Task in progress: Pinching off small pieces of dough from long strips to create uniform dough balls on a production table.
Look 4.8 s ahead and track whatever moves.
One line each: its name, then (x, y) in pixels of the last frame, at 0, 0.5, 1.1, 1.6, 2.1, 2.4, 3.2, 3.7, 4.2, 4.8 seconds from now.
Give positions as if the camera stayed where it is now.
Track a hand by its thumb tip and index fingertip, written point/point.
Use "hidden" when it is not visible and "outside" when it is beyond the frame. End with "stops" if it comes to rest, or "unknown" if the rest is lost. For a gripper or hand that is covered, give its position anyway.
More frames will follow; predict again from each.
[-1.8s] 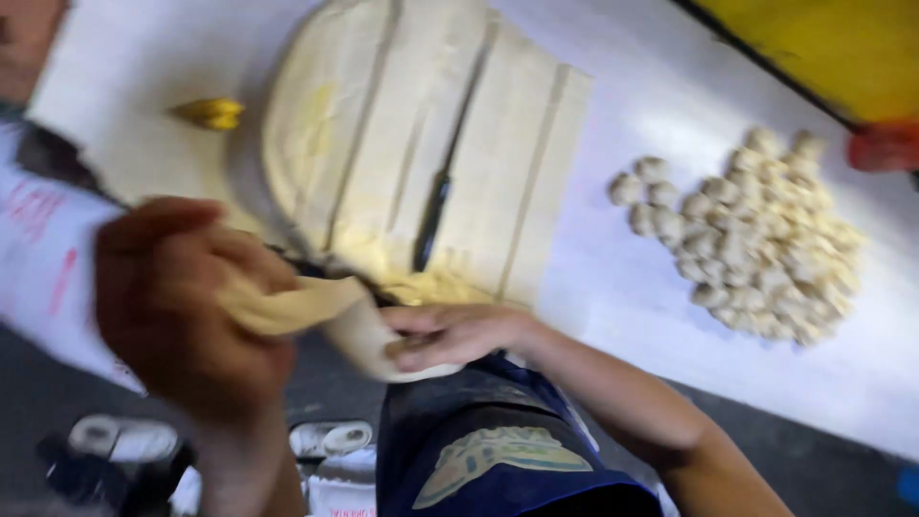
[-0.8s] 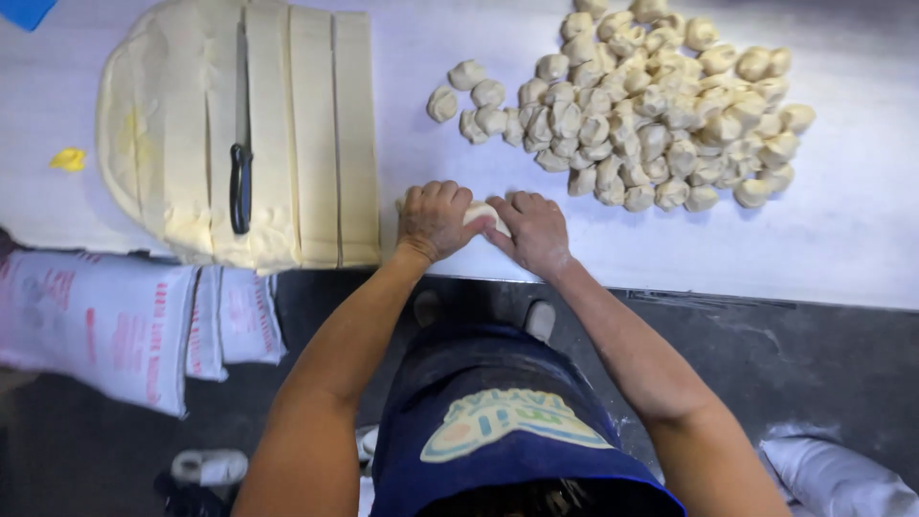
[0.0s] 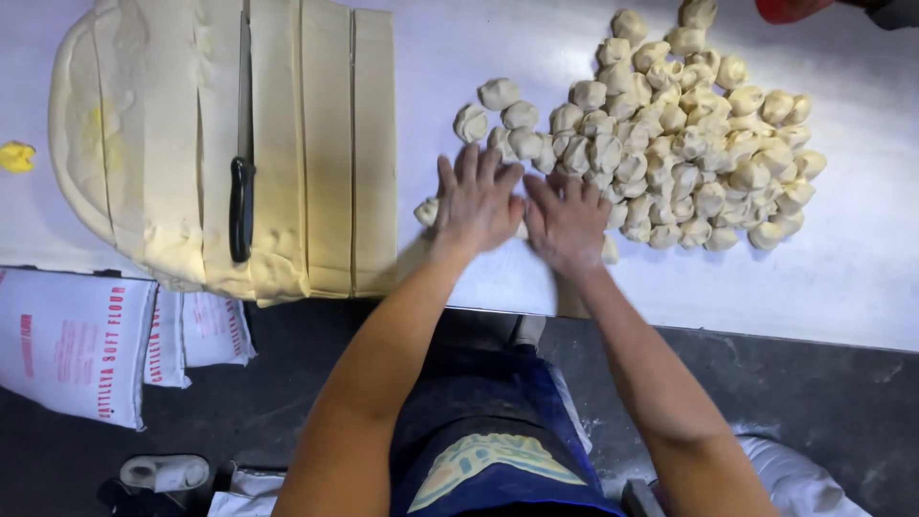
first long dough strip: (517, 227) (525, 291) (502, 280) (497, 278) (495, 272) (499, 264) (473, 271) (471, 275) (460, 265) (444, 252)
small dough ball: hidden hidden hidden hidden (594, 435) (781, 257) hidden hidden hidden hidden
left hand: (518, 201)/(518, 171) (525, 300)/(523, 266) (566, 309)/(572, 266) (564, 305)/(571, 280) (597, 249)/(578, 245) (548, 261)/(550, 243) (554, 269)/(543, 229) (532, 276)/(531, 259) (497, 270)/(493, 248) (505, 261)/(497, 227)
right hand: (526, 209)/(527, 183) (548, 315)/(552, 277) (588, 306)/(607, 280) (591, 263)/(580, 271) (605, 409)/(578, 390) (741, 292)/(763, 291) (567, 319)/(568, 299) (543, 242)/(535, 251) (547, 243)/(544, 232) (512, 319)/(512, 294)

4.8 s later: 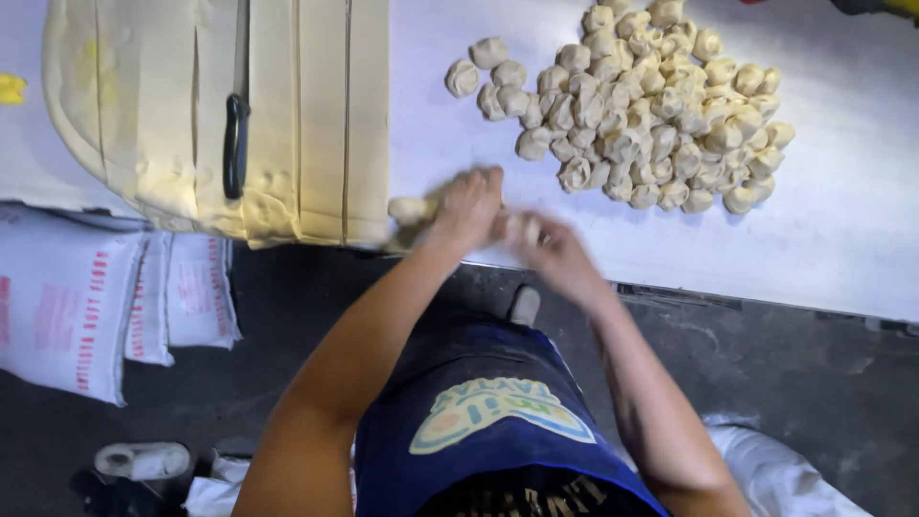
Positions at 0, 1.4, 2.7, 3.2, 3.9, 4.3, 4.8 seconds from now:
first long dough strip: (438, 208) (463, 223) (493, 202) (495, 210) hidden hidden hidden
small dough ball: hidden hidden hidden hidden (482, 200) (498, 204) (557, 130)
left hand: (496, 218)/(488, 185) (475, 228)/(467, 201) (503, 210)/(495, 203) (479, 226)/(486, 190) (419, 188)/(442, 230) (470, 184)/(477, 227) (487, 205)/(472, 206)
right hand: (502, 255)/(502, 236) (472, 186)/(475, 198) (512, 184)/(506, 194) (514, 209)/(528, 172) (470, 188)/(463, 195) (479, 172)/(486, 190) (544, 149)/(549, 110)

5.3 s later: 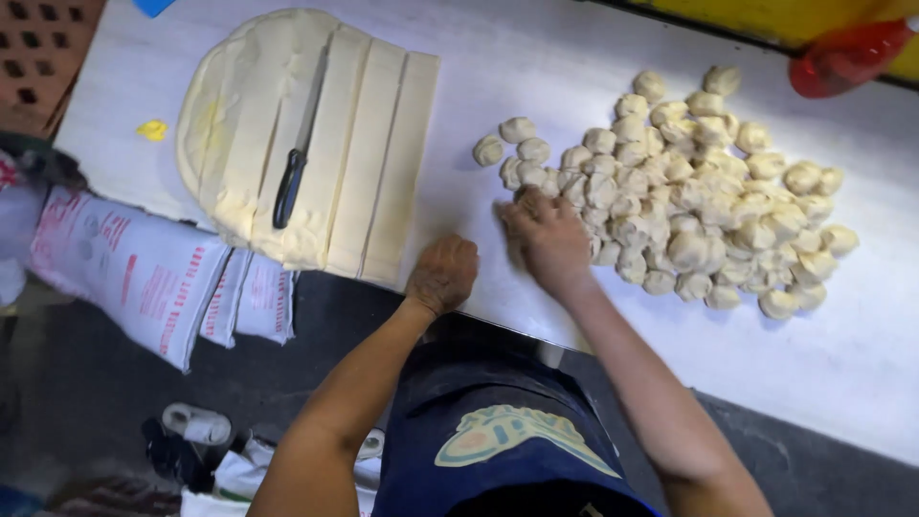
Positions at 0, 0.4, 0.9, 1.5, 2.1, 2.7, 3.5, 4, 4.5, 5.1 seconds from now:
second long dough strip: (401, 168) (401, 168) (413, 166) (395, 191) (439, 231) (488, 268) (482, 237) (401, 262) (400, 262) (406, 248)
left hand: (472, 258)/(466, 256) (457, 256)/(454, 258) (362, 207)/(368, 199) (428, 115)/(426, 106) (268, 201)/(268, 157) (461, 226)/(463, 197) (507, 271)/(502, 241) (456, 296)/(447, 265) (453, 290)/(455, 266) (464, 243)/(472, 213)
right hand: (532, 217)/(526, 204) (562, 145)/(572, 122) (393, 67)/(389, 44) (372, 202)/(401, 169) (457, 368)/(462, 310) (456, 257)/(466, 226) (508, 308)/(545, 266) (456, 318)/(482, 270) (455, 309)/(471, 275) (470, 251)/(482, 226)

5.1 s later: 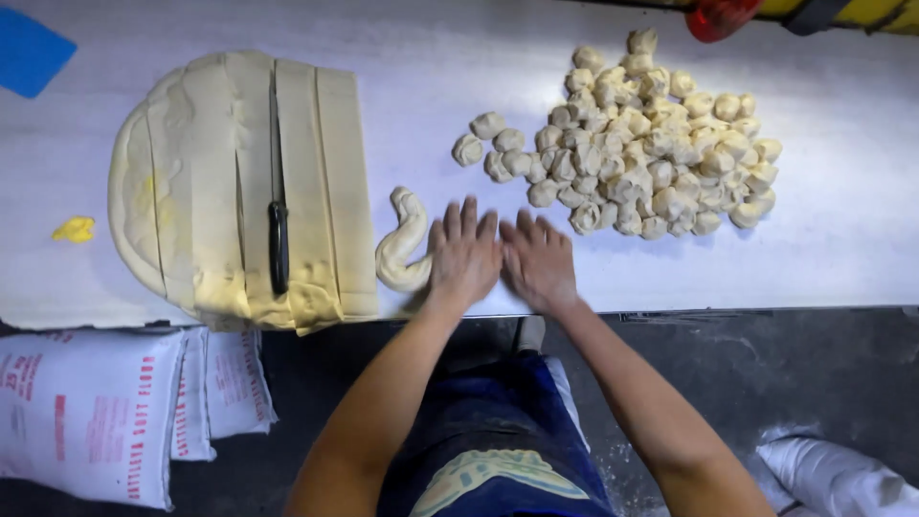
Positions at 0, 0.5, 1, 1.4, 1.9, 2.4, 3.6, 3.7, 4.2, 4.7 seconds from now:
second long dough strip: (422, 270) (419, 281) (407, 282) (395, 279) (386, 275) (396, 276) (389, 276) (389, 262) (404, 259) (474, 274)
left hand: (499, 242)/(494, 210) (540, 286)/(536, 260) (537, 283)/(537, 276) (532, 285)/(527, 240) (508, 276)/(504, 260) (485, 271)/(486, 245) (468, 274)/(467, 260) (478, 265)/(474, 264) (427, 243)/(396, 184) (525, 294)/(521, 253)
right hand: (503, 248)/(503, 221) (561, 277)/(568, 256) (553, 249)/(548, 264) (549, 316)/(564, 325) (513, 240)/(511, 259) (542, 232)/(557, 209) (468, 241)/(469, 256) (481, 251)/(482, 266) (433, 299)/(433, 254) (555, 294)/(573, 260)

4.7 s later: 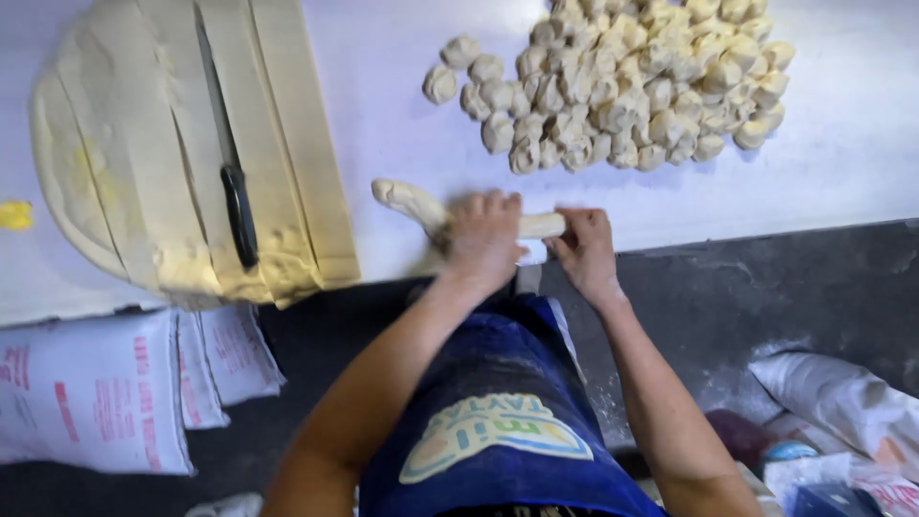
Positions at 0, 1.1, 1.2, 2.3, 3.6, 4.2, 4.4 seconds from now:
second long dough strip: (459, 225) (448, 221) (446, 226) (454, 207) (463, 224) (444, 216) (450, 231)
small dough ball: hidden (538, 334) (587, 209) hidden hidden hidden hidden
left hand: (515, 244)/(508, 199) (541, 210)/(530, 194) (516, 234)/(519, 196) (458, 243)/(455, 190) (511, 231)/(507, 224) (461, 234)/(460, 204) (482, 228)/(477, 210)
right hand: (548, 241)/(565, 202) (532, 313)/(524, 309) (567, 228)/(582, 208) (519, 232)/(530, 187) (523, 200)/(521, 220) (471, 194)/(469, 200) (482, 186)/(483, 203)

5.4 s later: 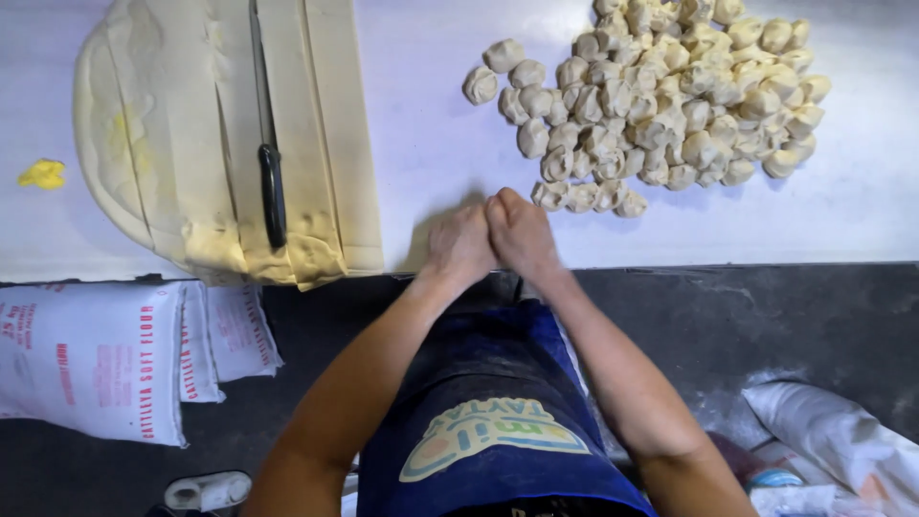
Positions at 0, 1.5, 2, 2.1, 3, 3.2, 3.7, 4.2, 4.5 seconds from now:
second long dough strip: (481, 237) (456, 195) hidden hidden hidden hidden hidden hidden hidden
smooth round dough ball: hidden (496, 180) (496, 180) (496, 180) (496, 180) (496, 180) (495, 180) (557, 180) hidden
small dough ball: hidden (500, 302) (508, 226) (502, 226) (502, 253) (533, 247) (596, 206) hidden hidden
left hand: (496, 231)/(487, 223) (478, 199)/(473, 203) (499, 245)/(496, 207) (501, 245)/(492, 221) (474, 232)/(501, 274) (513, 236)/(521, 272) (490, 213)/(503, 186) (561, 193)/(577, 154) (590, 99)/(573, 51)
right hand: (490, 198)/(492, 214) (495, 265)/(485, 273) (522, 225)/(515, 212) (520, 217)/(511, 204) (488, 238)/(488, 246) (510, 224)/(521, 241) (572, 231)/(587, 198) (563, 197)/(584, 175) (691, 127)/(706, 96)

